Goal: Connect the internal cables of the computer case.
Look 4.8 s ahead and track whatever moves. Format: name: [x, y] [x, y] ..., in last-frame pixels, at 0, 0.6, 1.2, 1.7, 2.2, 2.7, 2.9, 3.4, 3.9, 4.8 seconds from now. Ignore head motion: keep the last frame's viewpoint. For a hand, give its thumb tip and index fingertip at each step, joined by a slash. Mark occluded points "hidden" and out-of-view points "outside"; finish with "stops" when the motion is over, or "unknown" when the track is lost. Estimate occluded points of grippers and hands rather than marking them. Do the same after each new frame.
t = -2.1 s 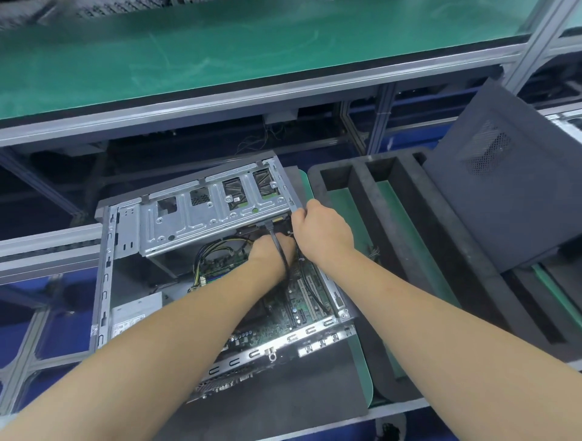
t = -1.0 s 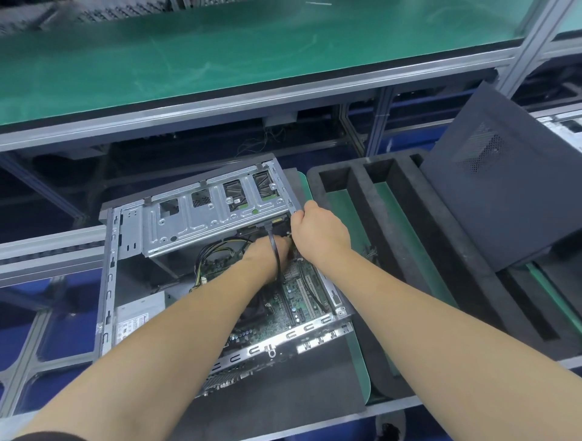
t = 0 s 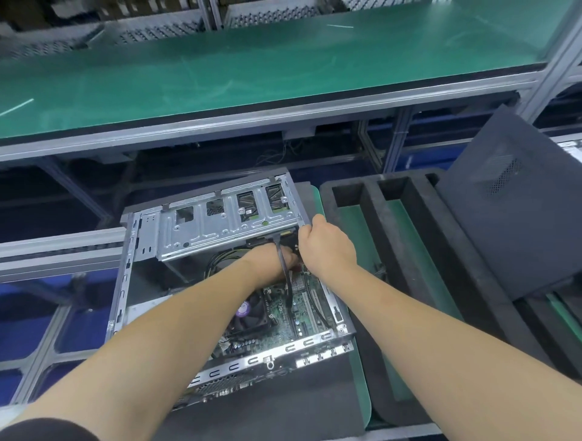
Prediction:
black cable with connectors: hidden hidden [373, 286] [350, 141] [328, 127] [278, 214] [259, 228] [243, 238] [269, 259] [278, 248]
left hand: [273, 262]/[279, 267] [272, 277]/[280, 268] [360, 240]/[361, 248] [364, 203]/[347, 200] [305, 173]/[301, 179] [259, 201]/[266, 217] [253, 233]/[257, 232] [140, 258]/[150, 257] [238, 233]/[246, 234] [263, 257]/[277, 240]
right hand: [313, 223]/[315, 232] [316, 234]/[315, 233] [388, 276]/[371, 269] [372, 143]/[379, 153] [347, 137]/[343, 144] [260, 183]/[263, 191] [238, 212]/[258, 221] [275, 196]/[260, 197] [289, 239]/[289, 246] [295, 237]/[300, 247]

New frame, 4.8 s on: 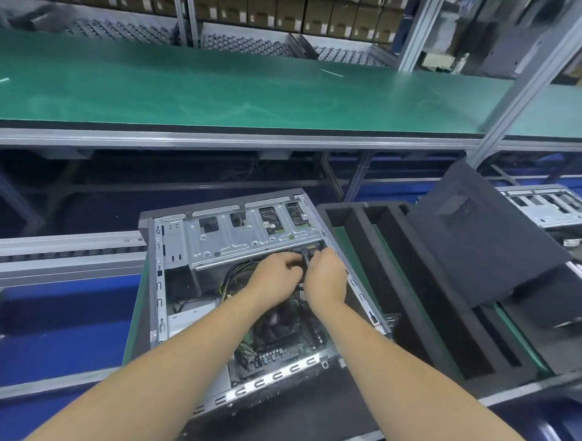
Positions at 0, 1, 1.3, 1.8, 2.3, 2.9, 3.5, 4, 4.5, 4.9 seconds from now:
black cable with connectors: [304, 261] [301, 263] [302, 263] [300, 263] [302, 262] [279, 261] [274, 281] [293, 279] [288, 276] [307, 278]
left hand: [295, 268]/[303, 254] [287, 267]/[290, 228] [287, 267]/[290, 228] [286, 266]/[293, 229] [289, 269]/[293, 230] [251, 254]/[262, 255] [250, 265]/[260, 290] [273, 259]/[266, 282] [260, 267]/[270, 273] [289, 281]/[296, 270]
right hand: [321, 251]/[321, 261] [320, 252]/[319, 264] [320, 252]/[318, 264] [318, 252]/[318, 261] [315, 251]/[316, 261] [315, 265]/[318, 259] [313, 259]/[312, 260] [322, 254]/[313, 247] [335, 247]/[324, 238] [346, 246]/[340, 240]

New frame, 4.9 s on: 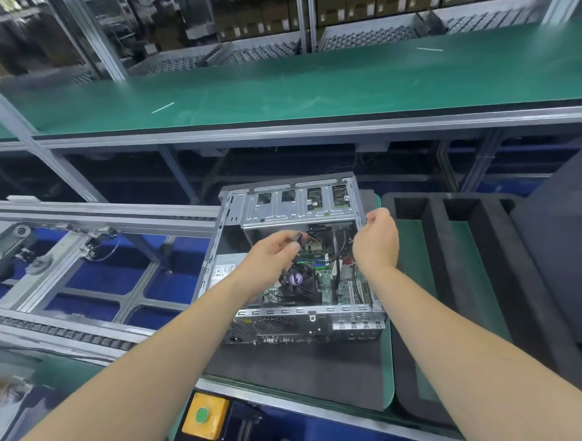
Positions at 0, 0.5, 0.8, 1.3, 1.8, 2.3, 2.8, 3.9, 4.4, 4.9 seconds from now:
left hand: [295, 243]/[305, 236] [287, 241]/[288, 252] [288, 240]/[295, 245] [292, 240]/[297, 240] [291, 244]/[297, 241] [292, 244]/[296, 244] stops
right hand: [375, 226]/[368, 220] [370, 223]/[366, 216] [365, 222]/[363, 217] [363, 222]/[362, 218] [362, 222]/[361, 219] [360, 220]/[359, 221] [360, 219]/[359, 220] [358, 221]/[359, 222] stops

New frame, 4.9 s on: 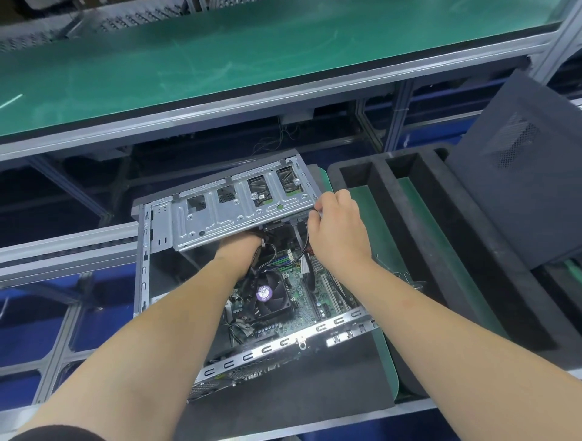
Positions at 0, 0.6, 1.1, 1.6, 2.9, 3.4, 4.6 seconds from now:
left hand: [240, 253]/[252, 252] [252, 244]/[252, 250] [252, 247]/[251, 252] [247, 245]/[248, 249] [244, 245]/[249, 246] [242, 254]/[253, 249] [246, 254]/[255, 250]
right hand: [316, 207]/[320, 208] [315, 208]/[318, 208] [314, 208]/[318, 210] [313, 209]/[317, 209] [313, 209]/[317, 209] [299, 224]/[307, 215] [285, 248]/[286, 218]

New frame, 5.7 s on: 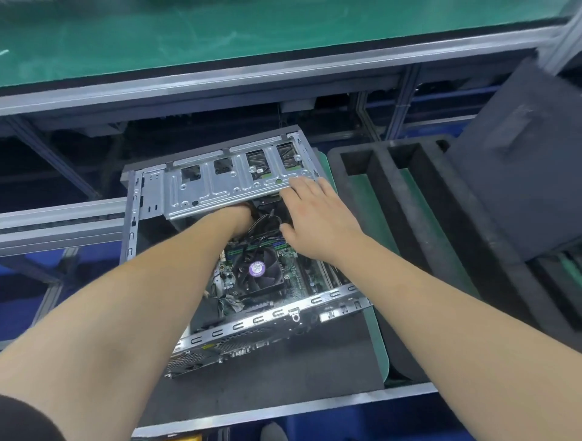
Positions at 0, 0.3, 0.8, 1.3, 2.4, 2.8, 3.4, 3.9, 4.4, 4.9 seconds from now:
black cable with connectors: [264, 221] [277, 225] [256, 230] stops
left hand: [247, 209]/[241, 207] [269, 209]/[263, 236] [413, 237]/[408, 235] [432, 295]/[423, 287] [359, 300]/[341, 303] [338, 312]/[323, 296] outside outside outside outside
right hand: [283, 223]/[286, 196] [319, 205]/[308, 205] [436, 236]/[431, 245] [411, 268]/[409, 277] [357, 271]/[374, 275] [325, 255]/[349, 259] outside outside outside outside

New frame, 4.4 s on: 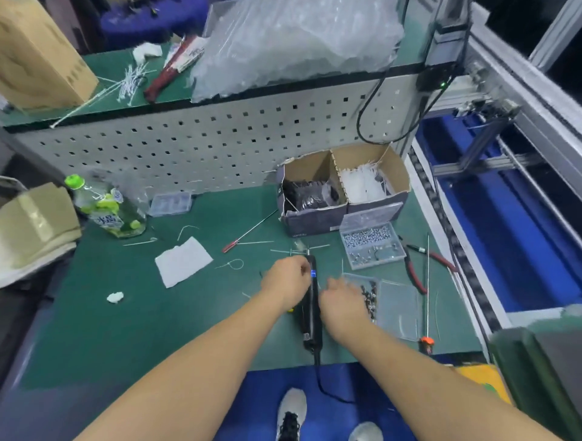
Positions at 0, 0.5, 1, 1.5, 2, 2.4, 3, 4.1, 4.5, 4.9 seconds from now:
white cable tie: [342, 268] [342, 269] outside outside hidden outside outside hidden hidden outside
left hand: [303, 273]/[309, 273] [298, 264]/[305, 269] outside outside outside outside outside outside outside outside
right hand: [337, 304]/[331, 295] [336, 291]/[340, 288] outside unknown

